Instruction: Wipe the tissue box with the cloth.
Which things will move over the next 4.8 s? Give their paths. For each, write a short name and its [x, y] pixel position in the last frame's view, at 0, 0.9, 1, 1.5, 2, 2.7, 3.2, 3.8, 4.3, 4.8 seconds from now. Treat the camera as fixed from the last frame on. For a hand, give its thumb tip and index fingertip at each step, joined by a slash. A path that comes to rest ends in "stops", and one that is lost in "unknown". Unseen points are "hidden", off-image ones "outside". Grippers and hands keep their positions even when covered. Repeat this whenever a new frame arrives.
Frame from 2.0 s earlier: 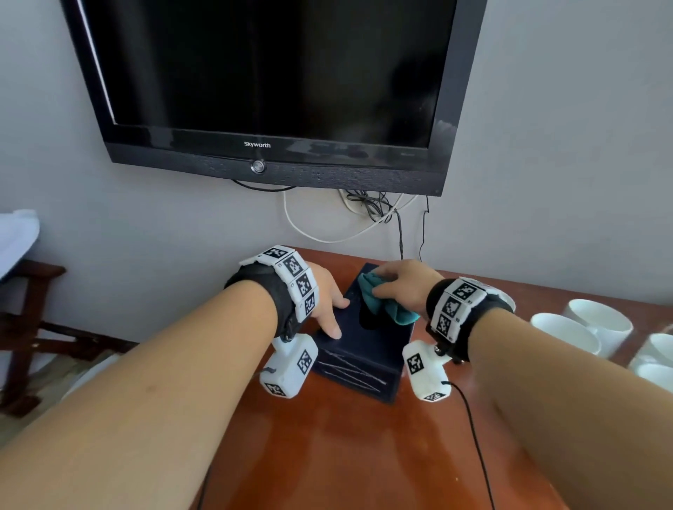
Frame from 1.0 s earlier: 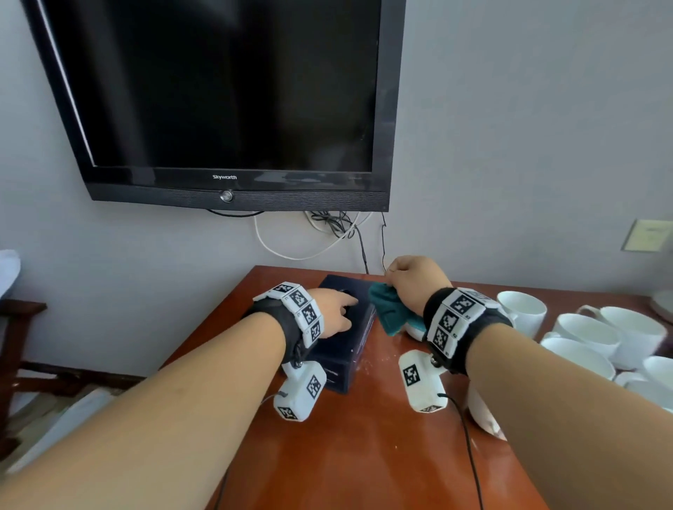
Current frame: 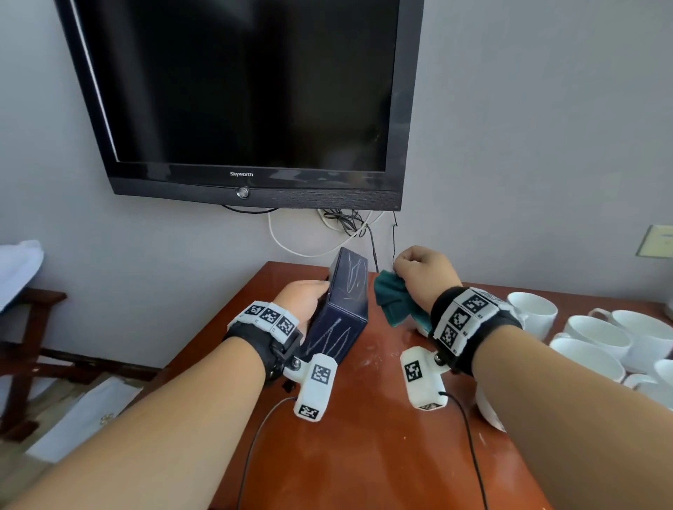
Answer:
dark blue tissue box: [342, 307] [341, 321] [341, 321] [341, 321] [341, 321] [338, 320] [340, 319] stops
teal cloth: [395, 298] [382, 294] [379, 290] [370, 278] [356, 269] [365, 315] [365, 298] [370, 305] [374, 313] [378, 312]
left hand: [330, 283]/[338, 288] [316, 274]/[318, 280] [323, 256]/[325, 260] [356, 275]/[357, 268] [355, 275]/[347, 270] [327, 286]/[319, 307] [313, 288]/[319, 294] [328, 281]/[331, 290] [328, 285]/[329, 291] [328, 290]/[322, 298]
right hand: [400, 264]/[394, 268] [386, 265]/[390, 265] [382, 262]/[386, 260] [378, 255]/[367, 251] [337, 256]/[336, 248] [344, 306]/[346, 303] [351, 299]/[352, 283] [361, 302]/[347, 297] [351, 302]/[346, 299] [353, 301]/[351, 297]

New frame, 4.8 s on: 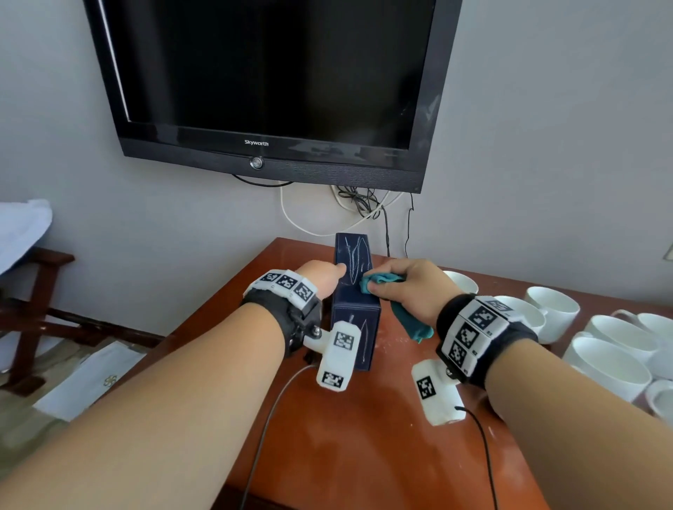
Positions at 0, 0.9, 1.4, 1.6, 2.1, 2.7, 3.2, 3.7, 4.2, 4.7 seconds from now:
dark blue tissue box: [354, 301] [364, 292] [364, 289] [361, 293] [358, 298] [360, 292] [373, 287] [377, 290] [360, 294] [361, 292]
teal cloth: [393, 295] [397, 261] [406, 214] [392, 260] [394, 329] [374, 288] [397, 207] [391, 263] [370, 330] [363, 294]
left hand: [340, 269]/[333, 278] [347, 265]/[344, 250] [344, 267]/[347, 250] [346, 261]/[342, 250] [342, 257]/[338, 256] [338, 258]/[340, 247] [345, 275]/[350, 248] [354, 266]/[354, 245] [331, 269]/[337, 253] [327, 274]/[334, 251]
right hand: [368, 282]/[365, 278] [381, 256]/[378, 247] [390, 205]/[388, 195] [378, 254]/[374, 244] [372, 322]/[366, 308] [364, 294]/[357, 280] [385, 209]/[382, 198] [379, 266]/[376, 254] [366, 330]/[351, 304] [357, 296]/[345, 273]

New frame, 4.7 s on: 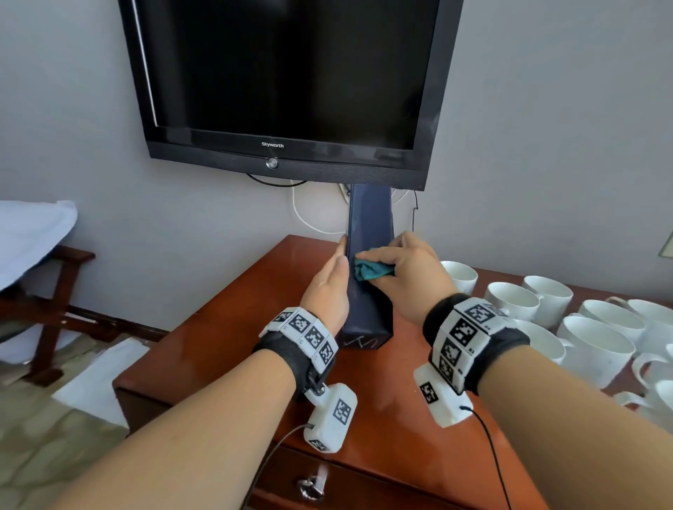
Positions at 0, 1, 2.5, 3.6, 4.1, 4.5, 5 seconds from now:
dark blue tissue box: [369, 267] [363, 274] [365, 297] [387, 257] [357, 255] [359, 255] [364, 251]
teal cloth: [370, 270] [353, 247] [374, 240] [448, 239] [412, 230] [413, 232] [411, 224]
left hand: [339, 252]/[344, 234] [336, 246]/[341, 241] [352, 258]/[348, 252] [358, 222]/[359, 236] [339, 214]/[343, 230] [327, 174]/[341, 205] [337, 172]/[357, 178]
right hand: [365, 272]/[355, 252] [356, 245]/[338, 230] [376, 239]/[368, 233] [422, 196]/[422, 212] [383, 180]/[389, 214] [385, 180]/[384, 206] [402, 162]/[397, 202]

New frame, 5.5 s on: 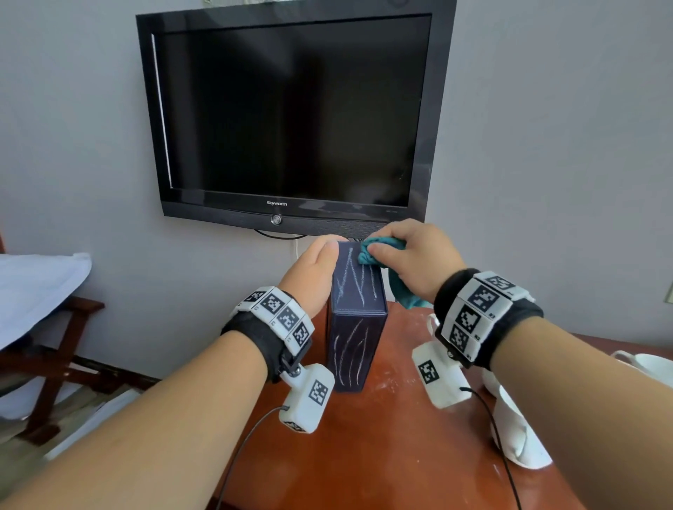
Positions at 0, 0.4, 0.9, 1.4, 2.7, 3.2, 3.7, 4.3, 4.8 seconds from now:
teal cloth: [389, 263] [395, 290] [390, 272] [384, 262] [356, 261] [373, 281] [375, 280] [358, 254] [343, 265]
left hand: [332, 239]/[349, 243] [328, 235]/[346, 238] [332, 238]/[348, 242] [328, 237]/[346, 244] [325, 236]/[340, 243] [336, 240]/[345, 246] [359, 310]/[328, 229] [358, 329]/[332, 238] [353, 314]/[320, 236]
right hand: [372, 244]/[368, 244] [377, 271]/[362, 266] [373, 256]/[360, 246] [370, 249]/[356, 239] [345, 260]/[332, 252] [360, 276]/[344, 269] [359, 272]/[343, 264] [344, 247]/[334, 238] [332, 258]/[318, 254]

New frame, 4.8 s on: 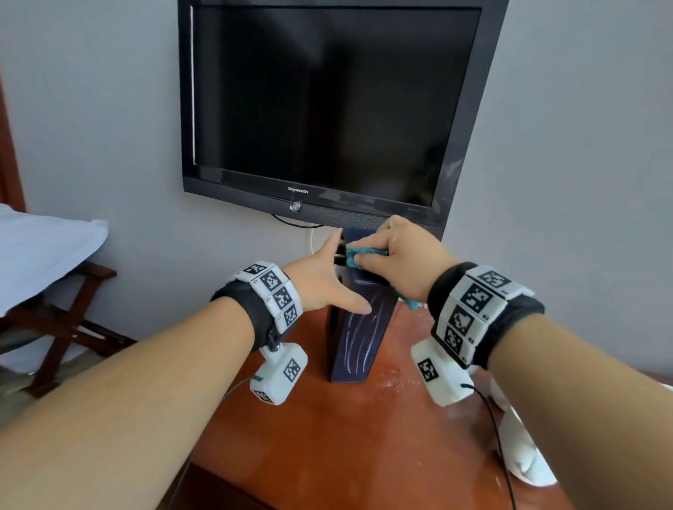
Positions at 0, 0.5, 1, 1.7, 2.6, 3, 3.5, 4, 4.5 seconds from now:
dark blue tissue box: [362, 305] [371, 306] [376, 305] [364, 305] [367, 340] [369, 336] [365, 334] [358, 317] [355, 316]
teal cloth: [367, 259] [380, 257] [411, 248] [429, 297] [416, 273] [411, 256] [398, 270] [395, 346] [402, 368]
left hand: [371, 310]/[344, 227] [373, 313]/[347, 228] [372, 329]/[359, 231] [393, 298]/[355, 231] [363, 234]/[375, 234] [352, 228]/[377, 233] [353, 228]/[375, 241] [349, 231]/[355, 237] [337, 239]/[350, 239]
right hand: [357, 250]/[343, 245] [371, 245]/[358, 241] [400, 233]/[394, 229] [415, 264]/[406, 268] [404, 233]/[394, 236] [399, 240]/[401, 224] [390, 278]/[389, 266] [381, 346]/[381, 332] [384, 364]/[385, 351]

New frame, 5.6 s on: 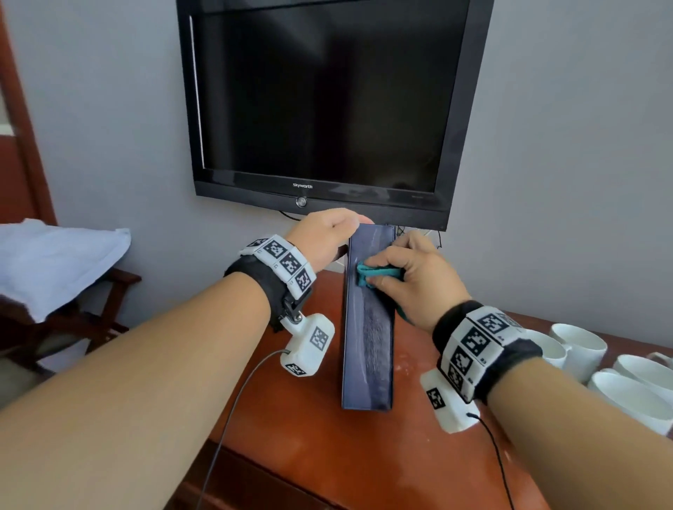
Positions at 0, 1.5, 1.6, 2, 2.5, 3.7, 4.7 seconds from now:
dark blue tissue box: [369, 315] [364, 298] [364, 298] [361, 299] [365, 305] [331, 311] [316, 330]
teal cloth: [377, 276] [369, 364] [371, 364] [374, 354] [362, 270] [392, 321] [394, 344]
left hand: [354, 219]/[374, 224] [344, 224]/[355, 226] [344, 226]/[354, 228] [340, 224]/[350, 223] [330, 213]/[350, 220] [313, 256]/[300, 248] [302, 287]/[283, 271]
right hand: [371, 279]/[364, 265] [363, 372]/[355, 354] [363, 373]/[355, 355] [360, 354]/[352, 337] [346, 266]/[342, 254] [368, 308]/[371, 306] [364, 328]/[364, 326]

